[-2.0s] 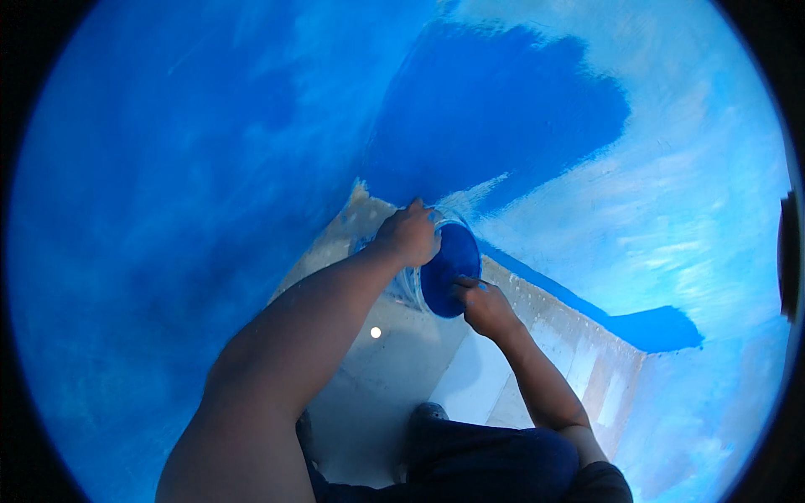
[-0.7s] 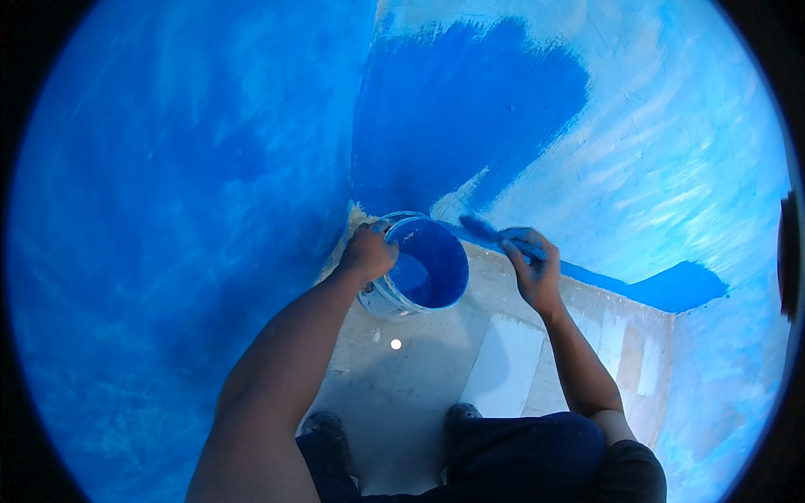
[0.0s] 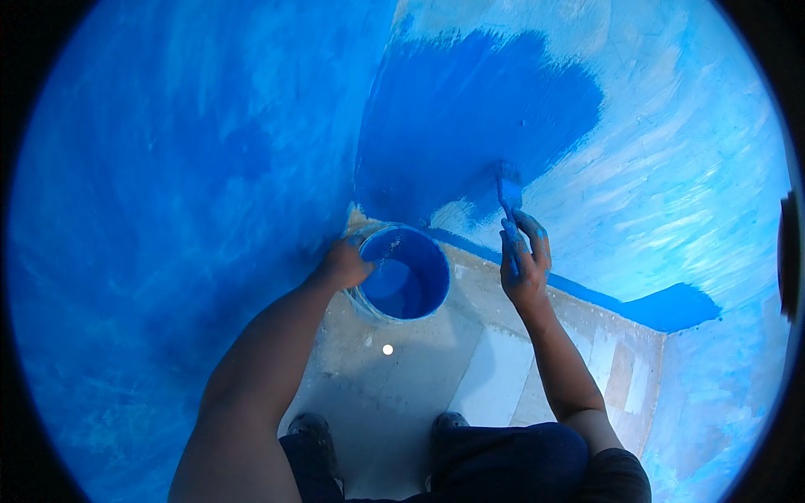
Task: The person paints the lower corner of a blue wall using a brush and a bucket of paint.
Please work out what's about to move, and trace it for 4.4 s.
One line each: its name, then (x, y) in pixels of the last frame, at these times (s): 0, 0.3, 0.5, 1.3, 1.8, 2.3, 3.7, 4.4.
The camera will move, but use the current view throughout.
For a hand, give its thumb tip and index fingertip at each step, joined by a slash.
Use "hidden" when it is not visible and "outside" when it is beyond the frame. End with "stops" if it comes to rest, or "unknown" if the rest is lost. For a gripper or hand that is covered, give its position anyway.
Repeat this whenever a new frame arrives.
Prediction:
bucket of blue paint: (399, 273) (403, 274) (395, 279) (394, 284) (387, 286) (381, 309) stops
paintbrush: (509, 205) (485, 234) (503, 217) (451, 249) (442, 248) (416, 246) (402, 241) (451, 250)
left hand: (378, 264)/(363, 245) (374, 266)/(363, 249) (363, 274)/(360, 256) (364, 280)/(353, 263) (351, 287)/(338, 270) (347, 307)/(336, 291) (346, 316)/(331, 304) (348, 306)/(336, 294)
right hand: (503, 241)/(504, 228) (490, 259)/(487, 247) (496, 243)/(494, 233) (458, 278)/(452, 267) (450, 279)/(443, 271) (431, 276)/(422, 264) (406, 270)/(407, 264) (444, 280)/(441, 270)

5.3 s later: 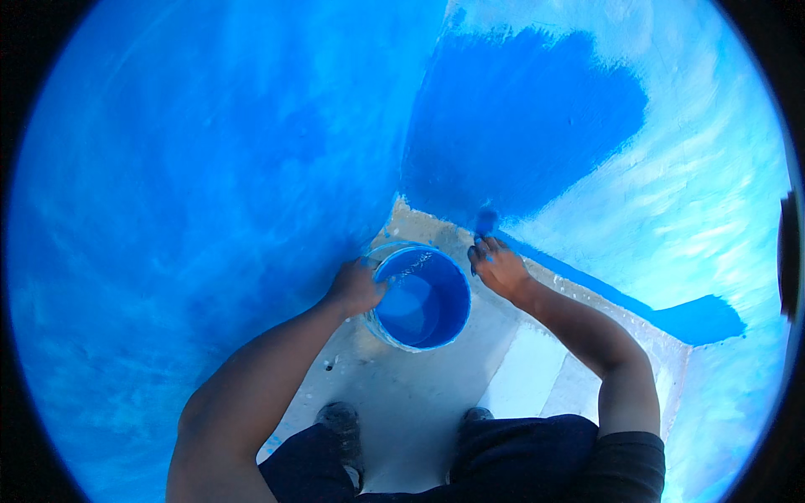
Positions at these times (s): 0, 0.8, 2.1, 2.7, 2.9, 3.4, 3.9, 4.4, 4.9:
bucket of blue paint: (418, 297) (427, 290) (425, 288) (429, 289) (426, 289) (430, 290) (431, 287) (464, 287) (455, 284)
paintbrush: (484, 230) (493, 226) (496, 235) (499, 246) (505, 243) (523, 245) (512, 245) (518, 229) (552, 265)
left hand: (388, 281)/(373, 276) (407, 269)/(392, 257) (411, 256)/(396, 249) (411, 259)/(396, 250) (404, 261)/(391, 251) (411, 260)/(396, 250) (411, 250)/(400, 246) (469, 248)/(458, 238) (451, 252)/(447, 235)
right hand: (479, 262)/(478, 253) (485, 255)/(482, 239) (503, 275)/(500, 264) (499, 281)/(502, 274) (502, 278)/(505, 269) (513, 275)/(514, 263) (510, 275)/(509, 265) (521, 270)/(519, 260) (548, 286)/(547, 278)

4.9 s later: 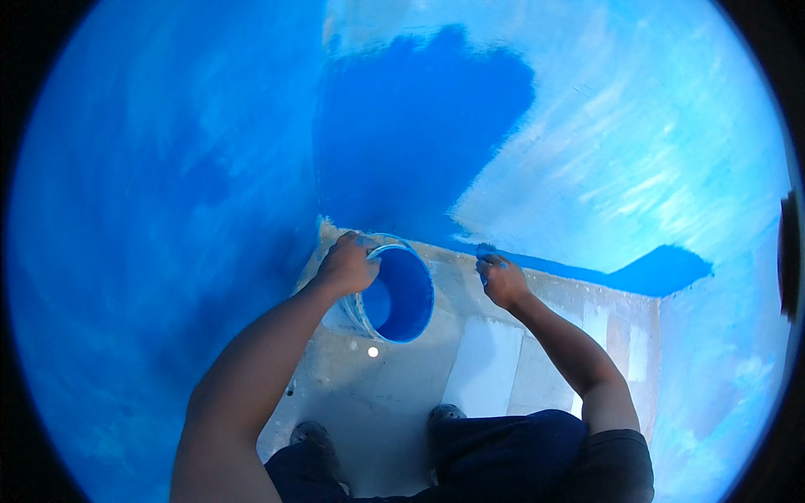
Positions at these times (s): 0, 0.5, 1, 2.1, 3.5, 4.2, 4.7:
bucket of blue paint: (387, 292) (468, 302) (561, 314) (559, 317) (562, 319) (558, 311) (552, 302)
paintbrush: (484, 255) (587, 280) (592, 306) (576, 319) (587, 337) (601, 305) (582, 291)
left hand: (377, 263)/(372, 247) (459, 276)/(449, 263) (555, 293)/(549, 278) (549, 309)/(547, 289) (553, 306)/(552, 285) (554, 293)/(546, 291) (548, 278)/(546, 271)
right hand: (484, 276)/(482, 269) (596, 276)/(590, 278) (604, 299)/(599, 301) (578, 328)/(577, 322) (603, 352)/(598, 347) (606, 316)/(601, 311) (585, 300)/(582, 295)

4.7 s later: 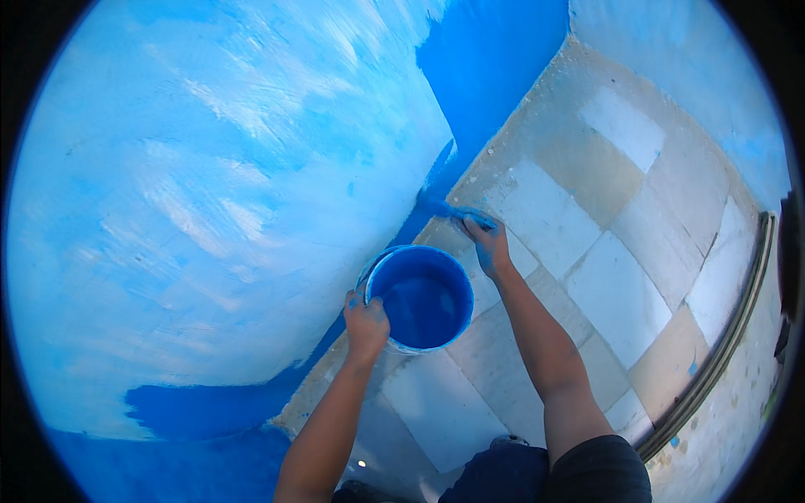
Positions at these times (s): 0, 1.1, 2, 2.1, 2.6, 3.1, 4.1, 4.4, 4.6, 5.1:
bucket of blue paint: (418, 298) (417, 297) (414, 313) (413, 317) (403, 338) (364, 393) (353, 406) (370, 385) (368, 379) (362, 385)
paintbrush: (453, 213) (460, 198) (482, 176) (454, 209) (451, 213) (463, 196) (355, 377) (370, 375) (378, 361) (376, 356)
left hand: (374, 301)/(373, 288) (373, 295)/(374, 291) (376, 319)/(372, 306) (373, 326)/(370, 313) (368, 350)/(367, 342) (327, 394)/(320, 378) (318, 396)/(322, 385) (337, 369)/(341, 362) (342, 362)/(340, 356) (334, 366)/(334, 360)
right hand: (468, 218)/(462, 211) (471, 205)/(467, 200) (494, 189)/(490, 182) (461, 219)/(458, 211) (460, 219)/(457, 213) (467, 209)/(468, 203) (354, 366)/(363, 361) (370, 376)/(378, 368) (375, 369)/(381, 362) (377, 351)/(384, 345)

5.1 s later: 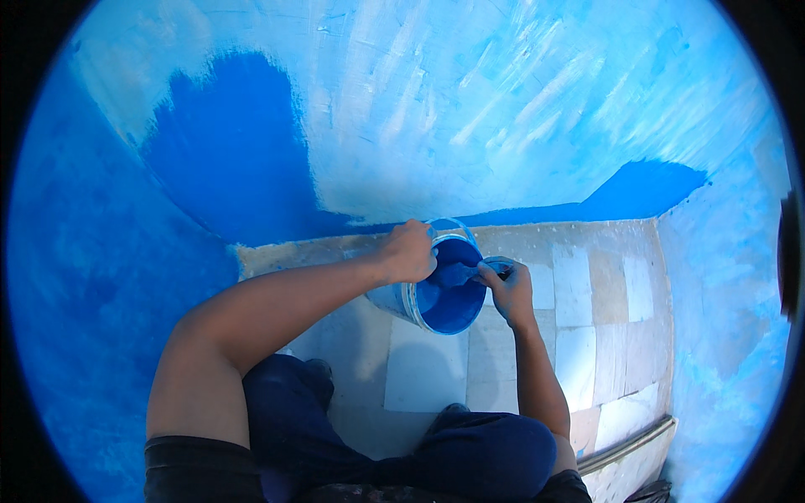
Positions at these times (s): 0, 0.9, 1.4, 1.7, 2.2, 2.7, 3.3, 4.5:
bucket of blue paint: (434, 284) (546, 230) (526, 228) (520, 227) (545, 211) (589, 234) (562, 242) (568, 240)
paintbrush: (470, 272) (573, 224) (581, 192) (568, 204) (556, 191) (632, 179) (630, 171) (627, 163)
left hand: (428, 252)/(423, 248) (501, 205)/(506, 180) (489, 205)/(491, 182) (485, 202)/(489, 183) (524, 180)/(522, 155) (580, 199)/(571, 178) (553, 208)/(552, 186) (565, 207)/(560, 189)
right hand: (483, 268)/(482, 269) (589, 229)/(584, 220) (601, 194)/(598, 183) (604, 196)/(595, 193) (572, 215)/(558, 205) (635, 193)/(633, 191) (629, 186)/(629, 186) (625, 193)/(625, 188)

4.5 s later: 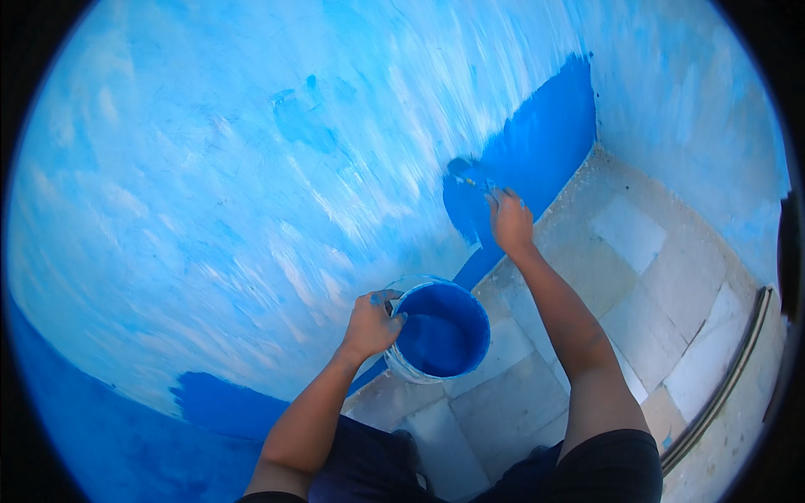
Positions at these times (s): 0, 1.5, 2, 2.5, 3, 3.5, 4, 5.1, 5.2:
bucket of blue paint: (436, 331) (425, 346) (428, 346) (426, 345) (430, 344) (429, 344) (430, 345) (439, 337) (432, 341)
paintbrush: (473, 180) (497, 268) (471, 221) (463, 203) (476, 258) (474, 279) (463, 245) (507, 187) (492, 149)
left hand: (403, 315)/(399, 298) (390, 330)/(387, 312) (392, 331)/(389, 315) (391, 332)/(387, 315) (395, 329)/(393, 314) (394, 330)/(392, 314) (398, 331)/(394, 315) (405, 322)/(402, 307) (397, 326)/(394, 312)
right hand: (497, 206)/(495, 200) (510, 279)/(509, 274) (490, 240)/(486, 227) (486, 230)/(479, 217) (492, 267)/(489, 266) (489, 288)/(486, 283) (480, 268)/(474, 258) (527, 200)/(519, 187) (515, 178)/(508, 163)

